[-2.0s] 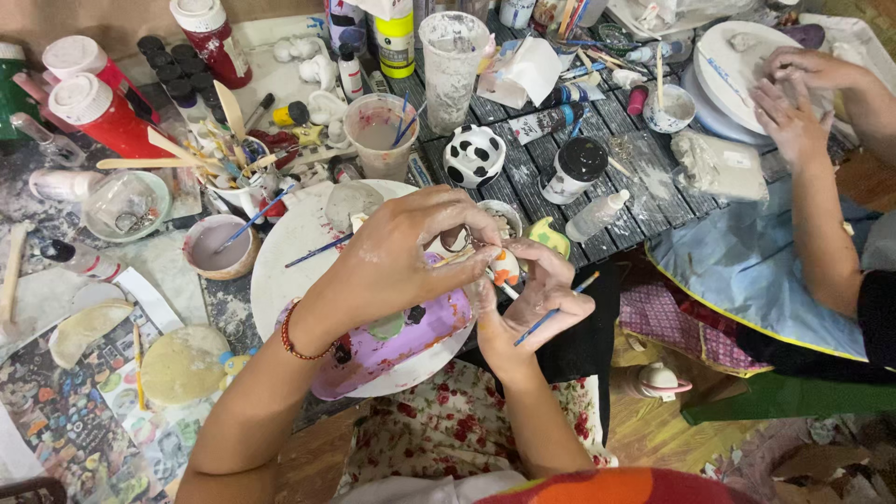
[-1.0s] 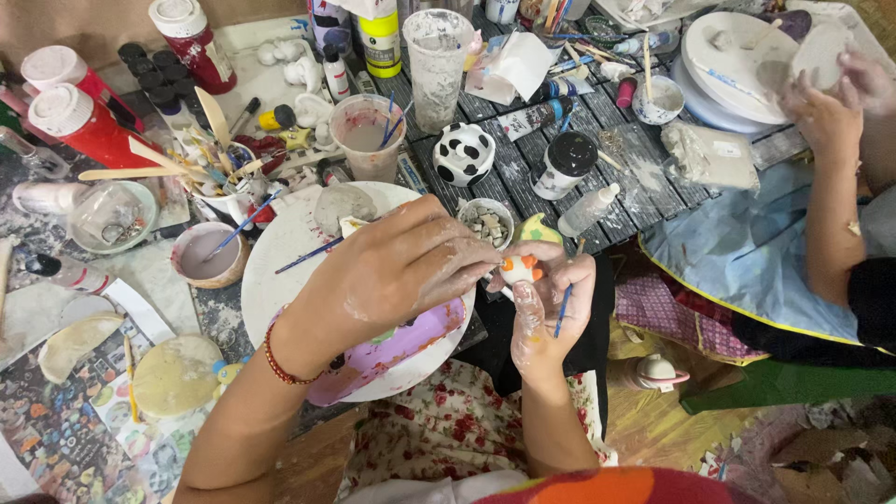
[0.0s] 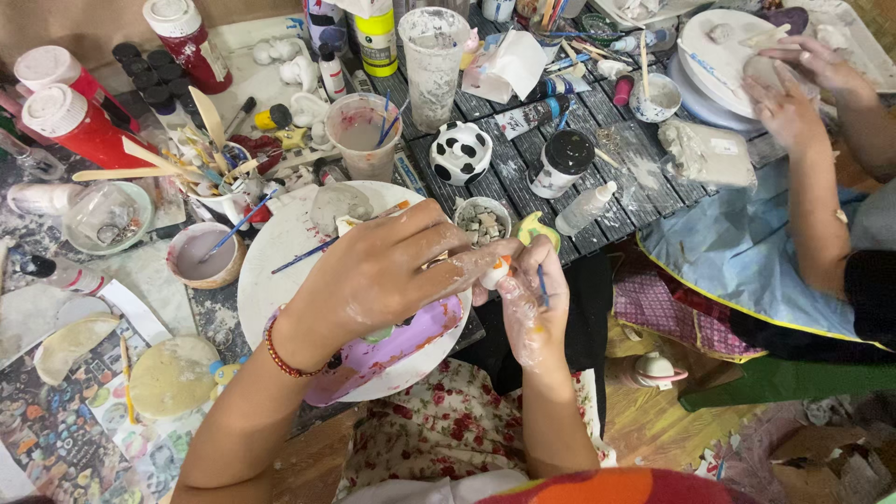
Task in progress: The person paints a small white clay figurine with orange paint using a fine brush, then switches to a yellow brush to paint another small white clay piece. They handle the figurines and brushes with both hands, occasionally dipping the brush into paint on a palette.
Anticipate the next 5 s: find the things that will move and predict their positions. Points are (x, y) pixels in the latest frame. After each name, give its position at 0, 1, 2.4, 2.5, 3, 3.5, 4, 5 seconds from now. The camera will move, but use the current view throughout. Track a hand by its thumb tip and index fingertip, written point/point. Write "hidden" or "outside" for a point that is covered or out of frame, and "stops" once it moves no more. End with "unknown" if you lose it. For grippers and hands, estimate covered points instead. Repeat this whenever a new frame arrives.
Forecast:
small white and orange clay figurine: (496, 273) (490, 293) (486, 300) stops
fine blue paintbrush: (542, 283) (641, 294) (606, 287) (604, 286) (603, 285) (606, 287) (607, 292) (606, 294)
left hand: (450, 278)/(506, 245) (479, 293)/(469, 270) (475, 301)/(469, 273) stops
right hand: (504, 275)/(526, 277) (641, 297)/(618, 289) (606, 286)/(590, 281) (609, 286)/(588, 280) (595, 281)/(580, 277) (606, 282)/(588, 276) (594, 287)/(581, 280) (593, 290)/(586, 292)

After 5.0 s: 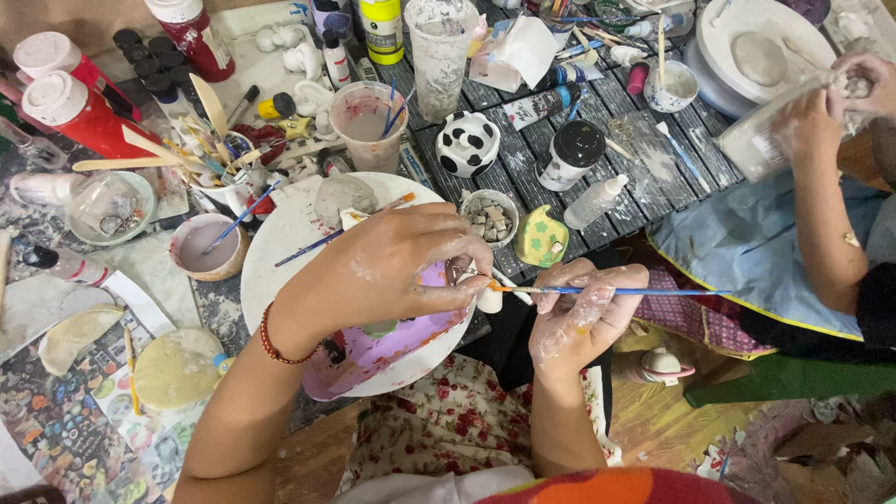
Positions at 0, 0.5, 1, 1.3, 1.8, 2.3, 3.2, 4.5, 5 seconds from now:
right hand: (601, 287)/(594, 288) (615, 287)/(604, 283) (602, 290)/(596, 287) (601, 292)/(595, 289) (604, 292)/(595, 288) (605, 291)/(594, 285) (604, 275)/(586, 275) (605, 277)/(585, 276) (618, 281)/(599, 263)

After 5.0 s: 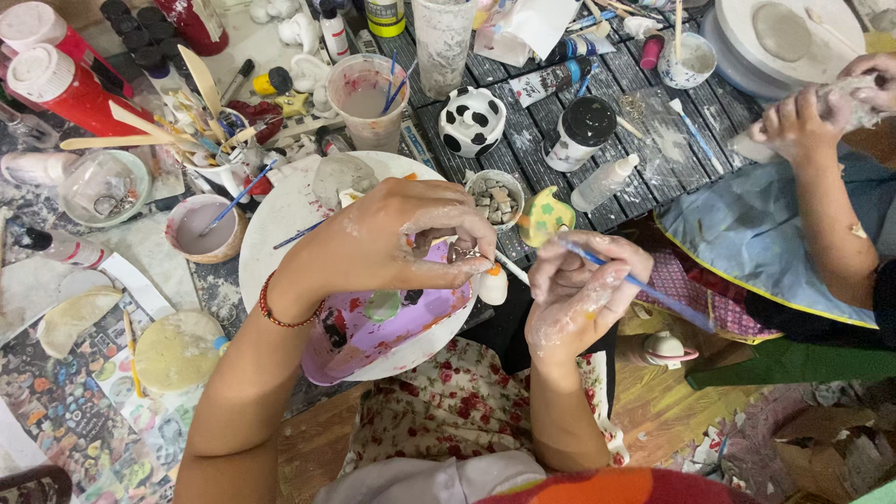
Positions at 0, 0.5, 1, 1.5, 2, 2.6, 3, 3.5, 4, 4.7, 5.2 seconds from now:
small white and orange clay figurine: (493, 283) (487, 271) (505, 264) (505, 264) (495, 264) (486, 269) (488, 278) stops
fine blue paintbrush: (629, 279) (560, 274) (584, 278) (583, 276) (579, 273) (624, 269) (596, 266) (592, 261) (597, 267) (612, 287) (619, 323)
left hand: (470, 279)/(486, 250) (468, 268)/(480, 244) (475, 270)/(477, 239) (474, 272)/(478, 233) (473, 273)/(475, 227) (468, 264)/(480, 239) (467, 274)/(481, 246) stops
right hand: (626, 265)/(607, 247) (479, 283)/(543, 278) (486, 276)/(557, 284) (488, 277)/(558, 283) (488, 282)/(556, 277) (635, 253)/(601, 260) (598, 265)/(583, 261) (583, 257)/(574, 255) (585, 260)/(579, 258) (600, 280)/(605, 269) (595, 311)/(609, 291)

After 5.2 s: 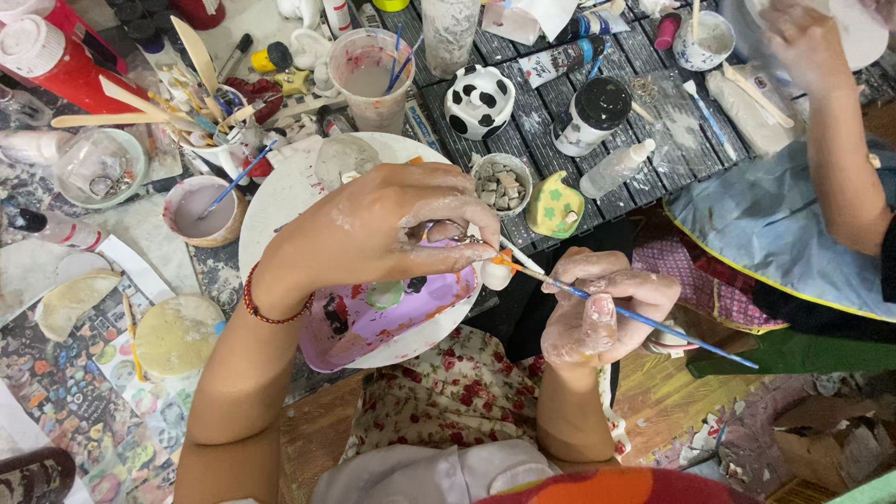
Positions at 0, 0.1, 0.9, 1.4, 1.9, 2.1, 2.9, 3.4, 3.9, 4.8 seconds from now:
fine blue paintbrush: (627, 314) (627, 314) (625, 320) (622, 322) (631, 303) (624, 299) (623, 296) (622, 290) (624, 288) (620, 280)
right hand: (603, 301)/(618, 281) (603, 301)/(618, 281) (597, 304)/(620, 287) (595, 308)/(618, 290) (604, 293)/(624, 275) (595, 285)/(614, 270) (594, 284)/(610, 266) (591, 279)/(608, 261) (600, 279)/(618, 260) (598, 278)/(611, 256)

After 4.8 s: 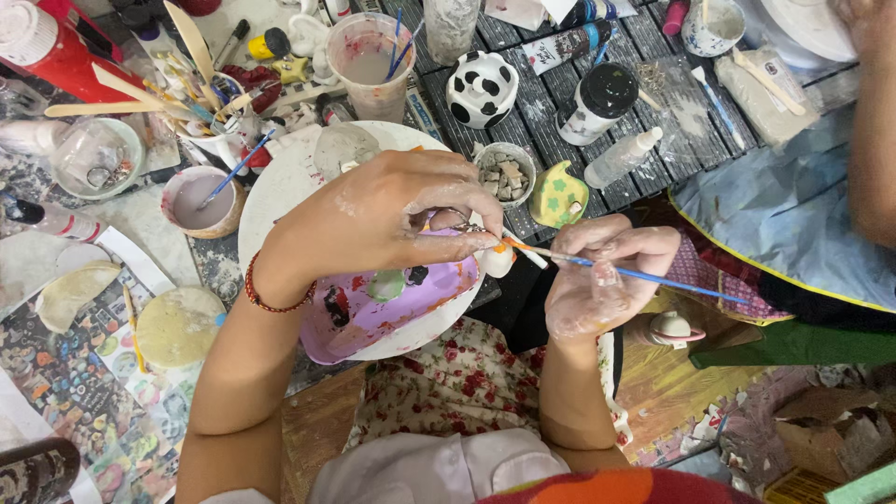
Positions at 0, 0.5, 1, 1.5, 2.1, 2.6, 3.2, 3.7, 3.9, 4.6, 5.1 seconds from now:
small white and orange clay figurine: (497, 258) (497, 259) (498, 259) (496, 253) (508, 249) (497, 255) (495, 236) (521, 224) (523, 225) (518, 224) (506, 225)
fine blue paintbrush: (624, 272) (625, 285) (625, 283) (573, 264) (577, 258) (586, 263) (592, 291) (604, 295) (605, 291) (608, 278) (598, 268)
left hand: (474, 256)/(492, 225) (475, 257)/(491, 228) (480, 255)/(491, 228) (475, 255)/(489, 223) (476, 268)/(483, 215) (469, 282)/(479, 230) (485, 245)/(476, 210) (497, 242)/(491, 211) (500, 242)/(490, 215) (488, 248)/(485, 214) (484, 249)/(481, 211)
right hand: (601, 270)/(615, 247) (598, 277)/(620, 256) (596, 272)/(617, 255) (495, 275)/(558, 252) (506, 265)/(555, 252) (510, 268)/(565, 252) (469, 259)/(564, 276) (507, 239)/(574, 276) (511, 241)/(579, 272) (511, 239)/(585, 267) (503, 240)/(575, 249)

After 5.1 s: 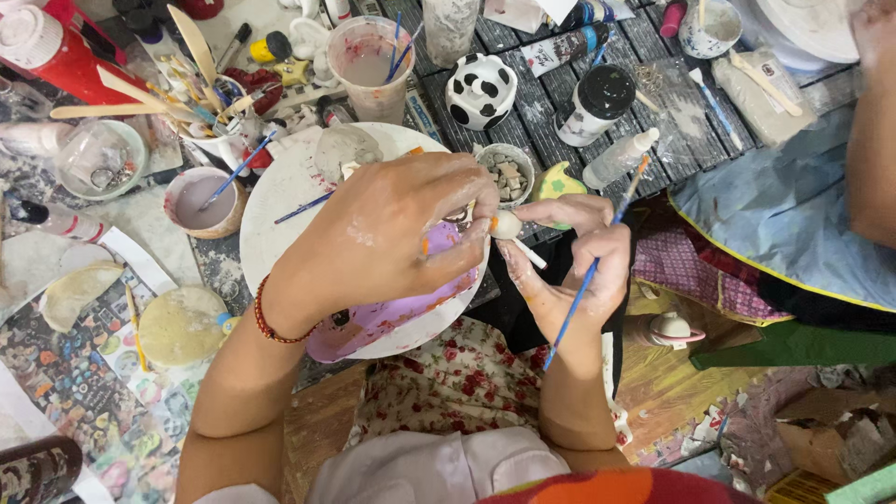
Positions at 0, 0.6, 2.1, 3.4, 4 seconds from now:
small white and orange clay figurine: (504, 224) (421, 183) (450, 262) (458, 282) (458, 287)
fine blue paintbrush: (595, 266) (558, 224) (625, 284) (601, 298) (589, 270)
left hand: (483, 247)/(479, 210) (407, 201)/(387, 192) (443, 258)/(437, 238) (450, 281)/(445, 258) (456, 287)/(454, 258)
right hand: (501, 239)/(572, 247) (508, 223)/(507, 227) (622, 283)/(614, 262) (582, 294)/(587, 273) (593, 273)/(577, 262)

